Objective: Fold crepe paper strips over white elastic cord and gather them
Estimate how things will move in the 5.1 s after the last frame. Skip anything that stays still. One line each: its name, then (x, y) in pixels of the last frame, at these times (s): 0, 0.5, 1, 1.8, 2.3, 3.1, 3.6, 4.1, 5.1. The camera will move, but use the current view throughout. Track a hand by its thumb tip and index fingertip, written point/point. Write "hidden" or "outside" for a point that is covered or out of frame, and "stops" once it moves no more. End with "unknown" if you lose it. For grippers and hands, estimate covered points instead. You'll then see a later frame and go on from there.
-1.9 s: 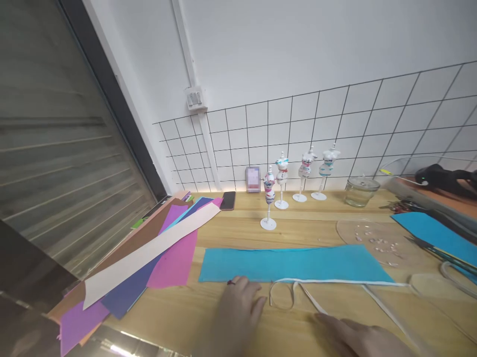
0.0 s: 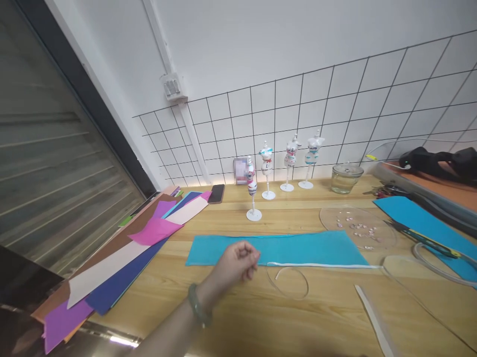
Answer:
narrow cream crepe paper strip: hidden outside (249, 319) (242, 276) (243, 261) stops
left hand: (264, 254)/(260, 259) outside (204, 313)/(203, 322) (183, 267)/(179, 273) (187, 256)/(183, 263) (191, 259)/(183, 265) stops

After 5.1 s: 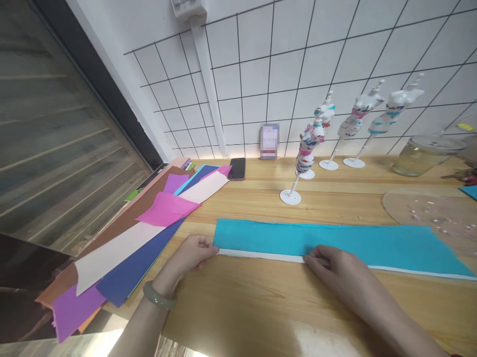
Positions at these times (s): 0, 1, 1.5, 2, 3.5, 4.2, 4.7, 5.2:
narrow cream crepe paper strip: (297, 259) (297, 261) (296, 260) (296, 260) (302, 261) (312, 262) (309, 267) (306, 280)
left hand: (222, 247)/(210, 253) (220, 250)/(209, 254) (221, 249)/(210, 253) (220, 249)/(210, 254) (241, 244)/(239, 247) (306, 259)/(305, 257) (307, 269)/(316, 263) (309, 273)/(314, 274)
right hand: (309, 256)/(315, 271) (309, 260)/(316, 275) (307, 258)/(316, 274) (306, 258)/(318, 275) (315, 257)/(320, 271) (323, 254)/(329, 269) (320, 310)/(307, 308) (325, 331)/(321, 356)

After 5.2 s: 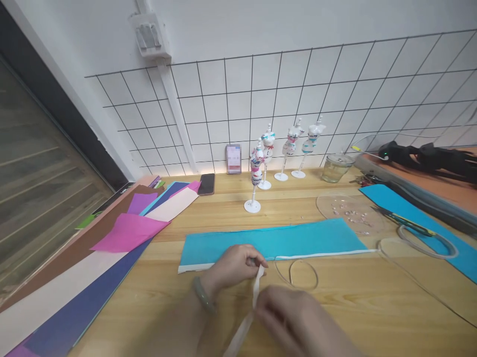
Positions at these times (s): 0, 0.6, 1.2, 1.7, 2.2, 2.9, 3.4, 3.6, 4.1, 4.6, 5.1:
narrow cream crepe paper strip: (259, 276) (255, 273) (252, 271) (252, 271) (259, 272) (270, 266) (274, 261) stops
thin white tape backing strip: (302, 261) (327, 268) (401, 263) (389, 263) (380, 253) stops
left hand: (264, 270)/(268, 271) (266, 270)/(264, 269) (269, 267)/(264, 267) (267, 266)/(263, 267) (262, 265)/(267, 261) (261, 266)/(266, 254) stops
right hand: (265, 311)/(265, 336) (344, 275)/(347, 288) (438, 274)/(439, 281) (399, 271)/(383, 253) (278, 278)/(262, 262) (300, 283)/(291, 296) (301, 254)/(304, 263) (311, 248)/(312, 256) (320, 253)/(322, 259) (328, 256)/(329, 261) (325, 253)/(325, 254)

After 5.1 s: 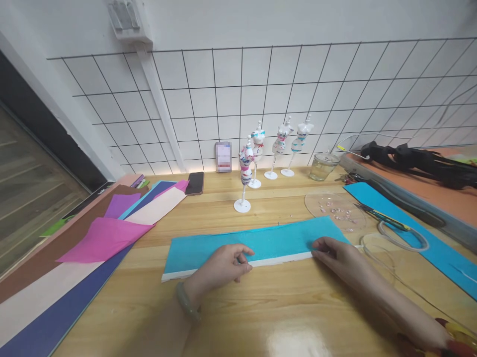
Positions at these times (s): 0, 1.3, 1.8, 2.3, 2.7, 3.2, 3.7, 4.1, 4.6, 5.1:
narrow cream crepe paper strip: (265, 262) (264, 263) (283, 261) (266, 263) (264, 262) stops
thin white tape backing strip: (365, 248) (365, 248) (365, 248) (365, 248) (365, 248) (343, 259) (414, 246) (440, 291) stops
left hand: (252, 267)/(255, 258) (251, 269)/(255, 261) (280, 278)/(278, 278) (314, 266)/(317, 264) (311, 263)/(320, 256) (314, 261)/(318, 256) (312, 258)/(319, 253) (314, 259)/(320, 252) (316, 258)/(316, 245) (311, 258)/(315, 249)
right hand: (314, 252)/(313, 252) (315, 252)/(312, 246) (335, 257)/(328, 251) (348, 288)/(336, 291) (344, 288)/(329, 291) (359, 265)/(354, 276) (437, 249)/(428, 250) (446, 257)/(436, 236) (333, 265)/(318, 253) (352, 254)/(341, 247)

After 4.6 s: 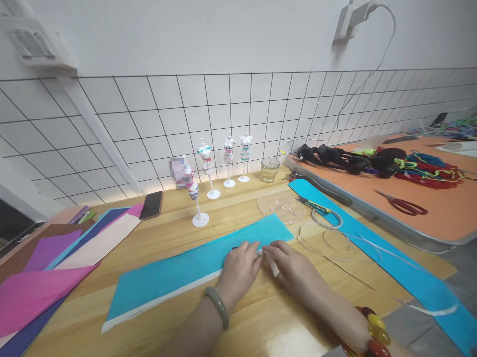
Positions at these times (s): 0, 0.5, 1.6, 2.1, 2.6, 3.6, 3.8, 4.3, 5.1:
left hand: (261, 258)/(262, 245) (258, 258)/(261, 249) (258, 258)/(257, 262) (258, 258)/(258, 262) (257, 259)/(257, 262) (258, 259)/(258, 261) (258, 259)/(258, 261) (258, 260)/(259, 258) (259, 265)/(258, 253)
right hand: (272, 261)/(261, 252) (283, 247)/(280, 242) (291, 235)/(296, 242) (292, 236)/(298, 241) (292, 236)/(302, 243) (282, 270)/(277, 247) (285, 265)/(285, 241) (272, 278)/(264, 252) (272, 277)/(266, 251)

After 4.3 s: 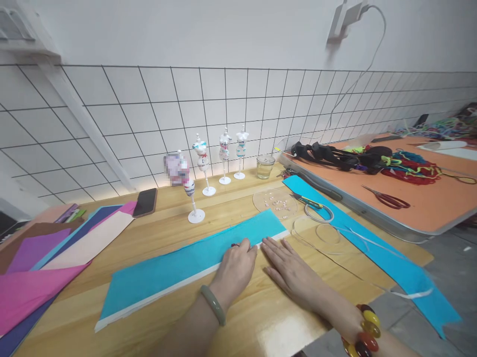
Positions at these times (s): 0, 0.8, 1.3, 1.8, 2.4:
left hand: (254, 254)/(255, 252) (255, 258)/(253, 247) (247, 285)/(239, 256) (186, 323)/(178, 285) outside/(104, 334)

